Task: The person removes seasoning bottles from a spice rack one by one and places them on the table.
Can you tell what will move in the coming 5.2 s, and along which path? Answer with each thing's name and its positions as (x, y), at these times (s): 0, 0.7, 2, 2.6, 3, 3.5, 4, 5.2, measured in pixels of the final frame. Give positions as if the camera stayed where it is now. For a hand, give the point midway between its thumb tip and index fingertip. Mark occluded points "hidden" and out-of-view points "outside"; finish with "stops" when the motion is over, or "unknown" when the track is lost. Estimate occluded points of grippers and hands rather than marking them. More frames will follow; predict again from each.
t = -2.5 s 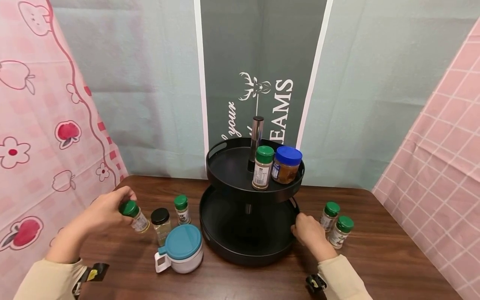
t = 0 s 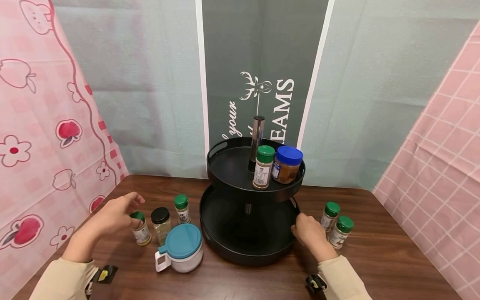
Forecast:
left hand: (143, 217) (172, 205) (225, 230) (217, 227) (215, 237) (213, 234) (213, 233) (212, 229)

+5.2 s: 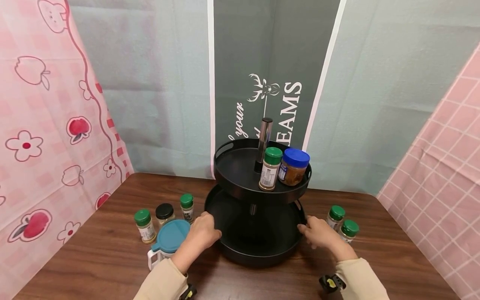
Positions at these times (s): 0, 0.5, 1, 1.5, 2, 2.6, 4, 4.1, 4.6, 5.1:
right hand: (307, 230) (311, 232) (313, 231) (319, 220) (324, 204) (321, 173) (289, 161) stops

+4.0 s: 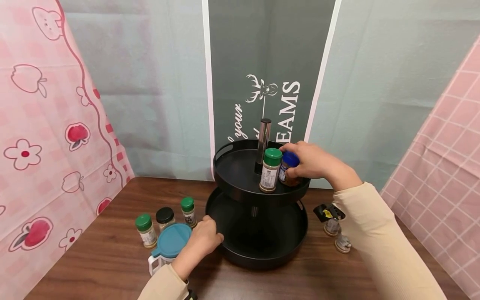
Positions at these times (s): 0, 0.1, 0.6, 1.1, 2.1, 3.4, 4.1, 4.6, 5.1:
blue-lidded jar: (291, 168) (291, 169) (291, 169) (291, 165) (299, 162) (329, 179) (327, 196) (327, 209) (324, 221)
right hand: (289, 161) (289, 162) (289, 162) (290, 159) (295, 157) (329, 180) (328, 197) (329, 210) (327, 222)

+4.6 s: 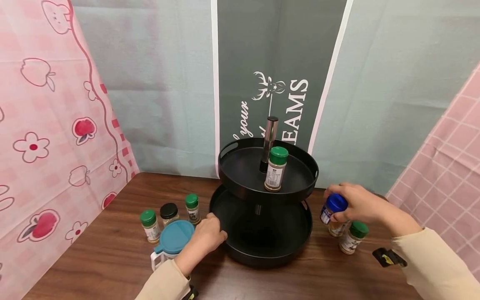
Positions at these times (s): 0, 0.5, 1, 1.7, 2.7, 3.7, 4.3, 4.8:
blue-lidded jar: (333, 210) (330, 222) (328, 232) (326, 238) (327, 237) stops
right hand: (335, 210) (333, 223) (330, 234) (328, 240) (329, 234) (338, 220) (336, 202) (329, 183)

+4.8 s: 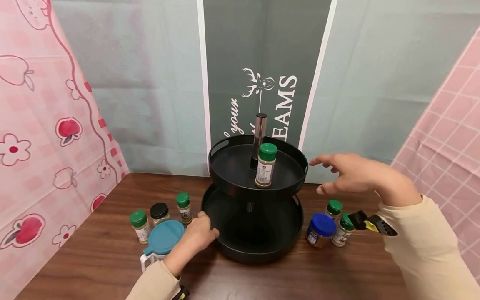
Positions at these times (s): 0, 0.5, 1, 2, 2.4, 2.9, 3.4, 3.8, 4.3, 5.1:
green-capped spice bottle with white label: (265, 165) (265, 165) (265, 165) (265, 166) (267, 164) (268, 159) (276, 159) (290, 157) (309, 159) (334, 175)
right hand: (318, 179) (303, 162) (281, 156) (267, 156) (267, 152) (268, 147) (276, 145) (289, 145) (311, 147) (338, 168)

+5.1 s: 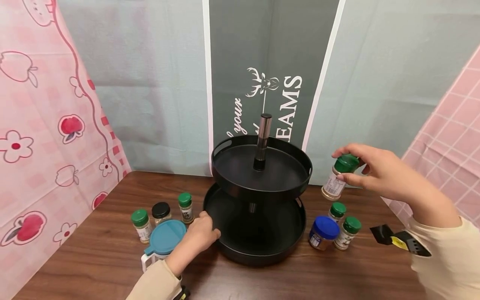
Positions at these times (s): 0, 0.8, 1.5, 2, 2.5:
green-capped spice bottle with white label: (339, 178) (341, 203) (351, 226) (355, 232) (358, 246)
right hand: (344, 170) (347, 199) (357, 222) (364, 230) (366, 243)

